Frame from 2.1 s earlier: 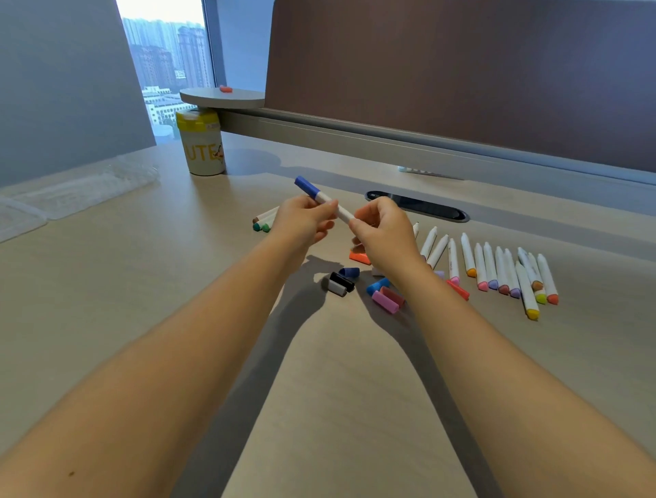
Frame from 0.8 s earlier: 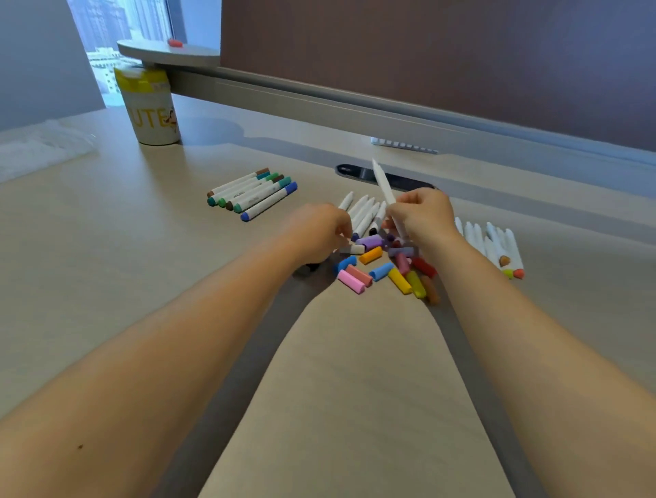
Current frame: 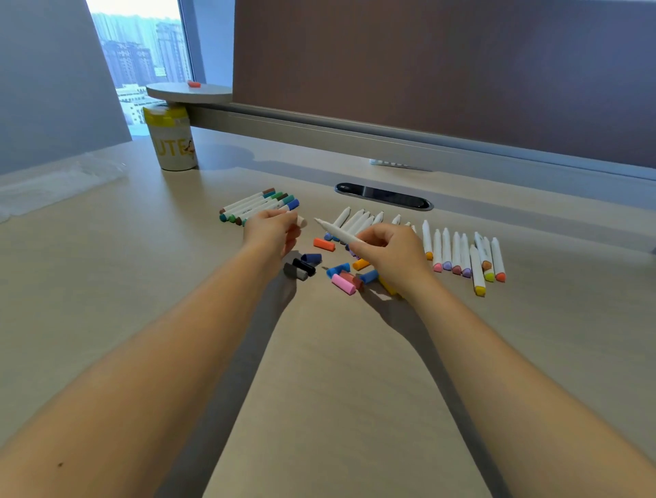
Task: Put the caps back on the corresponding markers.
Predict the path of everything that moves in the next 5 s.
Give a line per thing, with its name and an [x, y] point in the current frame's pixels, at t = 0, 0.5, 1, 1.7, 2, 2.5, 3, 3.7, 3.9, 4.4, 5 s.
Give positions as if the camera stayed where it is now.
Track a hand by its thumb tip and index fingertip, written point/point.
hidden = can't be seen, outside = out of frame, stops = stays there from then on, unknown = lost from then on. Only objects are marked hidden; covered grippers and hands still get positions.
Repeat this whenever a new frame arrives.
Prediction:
white marker with beige end: [343, 235] [324, 229] [300, 185] [288, 208] [287, 208] [278, 220] stops
beige marker cap: [298, 221] [302, 219] [283, 161] [303, 202] [295, 205] stops
white marker with light blue end: [338, 222] [338, 222] [336, 221] [333, 221] [336, 204] [409, 240] [406, 230] [341, 250] [333, 251] [319, 211] [292, 197]
light blue marker cap: [369, 276] [369, 276] [369, 276] [369, 276] [369, 276] [374, 273] [371, 273] [299, 229] [295, 236] [288, 186] [307, 178]
left hand: [294, 212]/[292, 211] [299, 208]/[299, 210] [301, 177]/[293, 175] [281, 213]/[286, 203] [286, 215]/[286, 202] [375, 260]/[365, 258] [368, 262]/[362, 251] [293, 220]/[294, 222] [290, 224]/[290, 226] [295, 190]/[282, 181] [292, 196]/[291, 196]
right hand: [349, 236]/[348, 236] [326, 227]/[329, 229] [309, 193]/[312, 188] [325, 223]/[341, 221] [337, 209]/[345, 216] [409, 239]/[405, 243] [408, 239]/[404, 229] [347, 249]/[344, 248] [337, 250]/[336, 247] [325, 215]/[331, 212] [332, 199]/[329, 214]

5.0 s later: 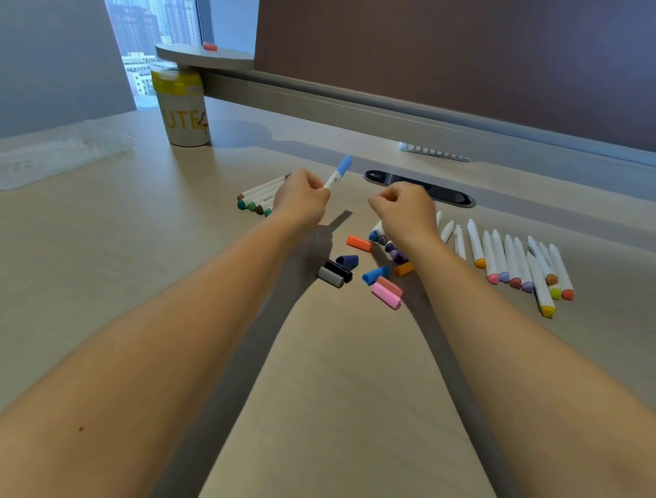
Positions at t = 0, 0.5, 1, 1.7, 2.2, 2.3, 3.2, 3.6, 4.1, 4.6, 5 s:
white marker with light blue end: [328, 186] [312, 208] [322, 218] stops
light blue marker cap: [344, 164] [336, 200] stops
white marker with bright blue end: hidden [375, 215] [427, 200] [421, 239] [408, 249] [409, 246] [331, 191] [325, 207] [330, 217] stops
bright blue marker cap: [375, 275] [375, 275] [377, 278] [348, 214] [368, 226] [373, 221] [346, 170] [345, 200] stops
white marker with gray end: [396, 226] [396, 226] [396, 226] [396, 226] [396, 226] [396, 226] [396, 226] [383, 220] [383, 216] [378, 224] [383, 233]
gray marker cap: [330, 277] [330, 277] [330, 277] [330, 277] [330, 277] [330, 277] [330, 277] [330, 277] [330, 277] [330, 285] [331, 264]
left hand: [324, 184]/[323, 184] [313, 208]/[313, 189] [386, 257]/[372, 252] [339, 203]/[340, 198] [354, 212]/[356, 213] [358, 208]/[357, 209] [328, 189]/[338, 192] [326, 203]/[327, 192] [334, 258]/[332, 246] [332, 276]/[332, 260] [330, 226]/[330, 209]
right hand: [373, 190]/[367, 208] [371, 214]/[381, 218] [426, 207]/[423, 209] [420, 245]/[418, 246] [407, 247]/[398, 245] [405, 239]/[399, 242] [389, 198]/[392, 219] [377, 213]/[392, 214] [380, 226]/[388, 225] [387, 234]/[384, 222] [393, 245]/[389, 239]

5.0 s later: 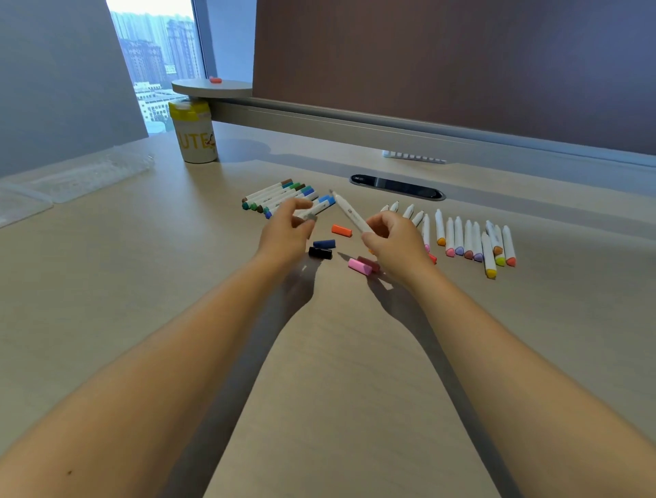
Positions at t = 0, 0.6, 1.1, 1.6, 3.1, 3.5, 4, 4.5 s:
white marker with gray end: [354, 217] [352, 233] [357, 216] [337, 201] [325, 209] stops
gray marker cap: [316, 244] [315, 216] [335, 209] [330, 171] [342, 200] stops
white marker with navy end: hidden hidden hidden hidden [363, 210] [354, 230] [353, 220] [341, 204]
navy marker cap: [324, 244] [324, 244] [324, 244] [324, 244] hidden [315, 215] [332, 208] [323, 174]
left hand: [313, 213]/[314, 202] [308, 208]/[315, 208] [327, 201]/[330, 201] [336, 184]/[338, 189] [324, 209]/[331, 219] [307, 209]/[315, 208] [322, 199]/[325, 198] [341, 191]/[340, 197]
right hand: [362, 225]/[360, 222] [357, 237]/[353, 233] [361, 212]/[376, 219] [367, 201]/[363, 206] [365, 214]/[365, 210] [357, 230]/[352, 221] [353, 219]/[364, 223] [357, 206]/[353, 207]

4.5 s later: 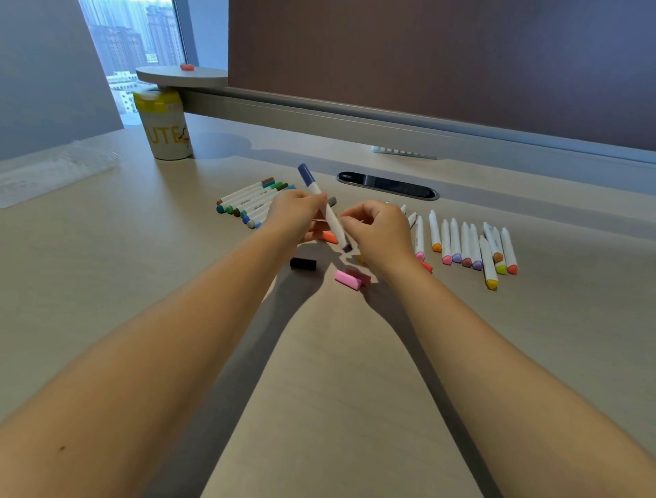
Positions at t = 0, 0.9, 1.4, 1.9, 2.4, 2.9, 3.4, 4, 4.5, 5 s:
white marker with navy end: [326, 208] [316, 215] stops
navy marker cap: [305, 175] [332, 205] stops
white marker with black end: hidden [371, 210] [350, 204] [348, 227] [344, 236] [353, 218] [322, 204] [324, 209] [318, 220] [318, 220]
black marker cap: [303, 264] [303, 264] [305, 264] [302, 237] [310, 236] [321, 205] [333, 170] [339, 200] stops
white marker with purple end: hidden hidden hidden hidden hidden hidden hidden [377, 227] [402, 200] [425, 209]
purple marker cap: hidden [369, 244] [369, 244] [369, 244] [369, 244] [369, 244] [369, 244] [369, 244] [369, 244] [384, 243]
left hand: [326, 193]/[326, 200] [314, 212]/[312, 196] [307, 261]/[310, 243] [300, 241]/[304, 233] [306, 230]/[317, 222] [318, 191]/[319, 189] [327, 187]/[328, 192] [324, 213]/[321, 197] [369, 229]/[368, 223] [384, 232]/[366, 226]
right hand: [344, 210]/[339, 212] [371, 211]/[381, 218] [350, 213]/[349, 212] [370, 228]/[365, 219] [362, 233]/[356, 221] [359, 214]/[361, 215] [381, 205]/[377, 218] [383, 217]/[396, 220] [404, 212]/[404, 211] [422, 219]/[418, 217]

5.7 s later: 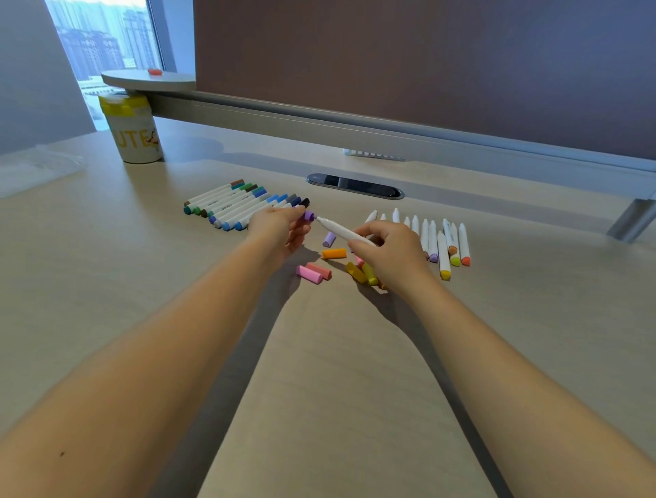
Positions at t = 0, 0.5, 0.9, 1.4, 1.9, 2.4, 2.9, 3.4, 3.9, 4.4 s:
white marker with purple end: [346, 233] [336, 227] [318, 199] [296, 202] [294, 211] [297, 215] stops
purple marker cap: [309, 217] [315, 217] [300, 177] [311, 192] [311, 204] stops
white marker with red end: [362, 231] [362, 231] [362, 231] [362, 231] [359, 211] [422, 221] [395, 225] [350, 239] [342, 216] [305, 208]
red marker cap: [379, 259] [379, 259] [379, 259] [379, 259] [379, 259] [383, 263] [342, 215] [318, 225] [314, 198] [310, 180]
left hand: [304, 206]/[302, 211] [311, 208]/[308, 211] [326, 195]/[325, 203] [298, 202]/[297, 196] [303, 213]/[297, 196] [381, 249]/[387, 239] [338, 208]/[336, 201] [311, 214]/[314, 214] [309, 190]/[307, 188] [307, 188]/[311, 198]
right hand: [350, 232]/[348, 228] [337, 224]/[349, 225] [325, 206]/[327, 202] [360, 208]/[369, 214] [355, 208]/[361, 209] [421, 223]/[420, 237] [397, 226]/[393, 219] [346, 235]/[345, 226] [339, 217]/[349, 216] [363, 205]/[362, 211]

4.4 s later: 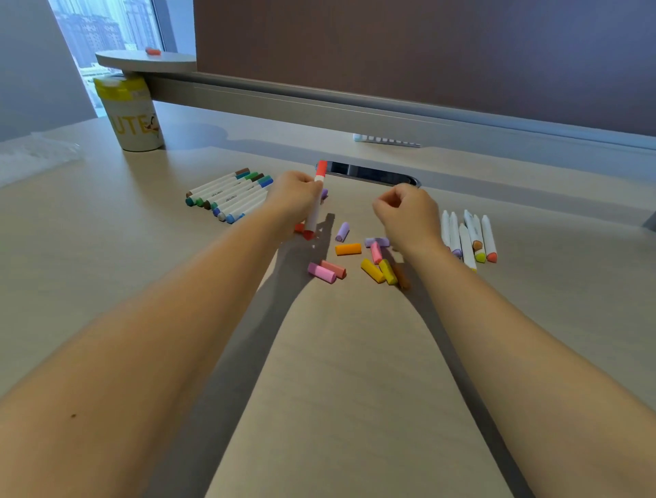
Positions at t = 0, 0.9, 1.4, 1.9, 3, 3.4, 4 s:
white marker with red end: [316, 199] [320, 215] [320, 215] [320, 215] [320, 215] [312, 198] [338, 223]
red marker cap: [322, 168] [332, 200] [332, 200] [332, 200] [332, 200] [329, 195] [346, 201]
white marker with pink end: hidden [393, 214] [378, 241] [350, 227] [373, 194] [363, 205] [376, 215]
pink marker cap: [322, 273] [322, 273] [328, 266] [306, 230] [363, 179] [357, 194] [368, 196]
red-orange marker cap: [301, 230] [301, 230] [301, 230] hidden hidden [301, 205] [318, 223]
left hand: [319, 177]/[323, 188] [327, 202]/[325, 195] [329, 259]/[326, 246] [309, 225]/[313, 218] [298, 224]/[302, 205] [300, 205]/[293, 195] [317, 224]/[313, 214]
right hand: [380, 196]/[378, 202] [392, 205]/[384, 217] [371, 228]/[367, 228] [365, 229]/[351, 211] [362, 197]/[368, 191] [356, 215]/[360, 209] [412, 215]/[416, 216]

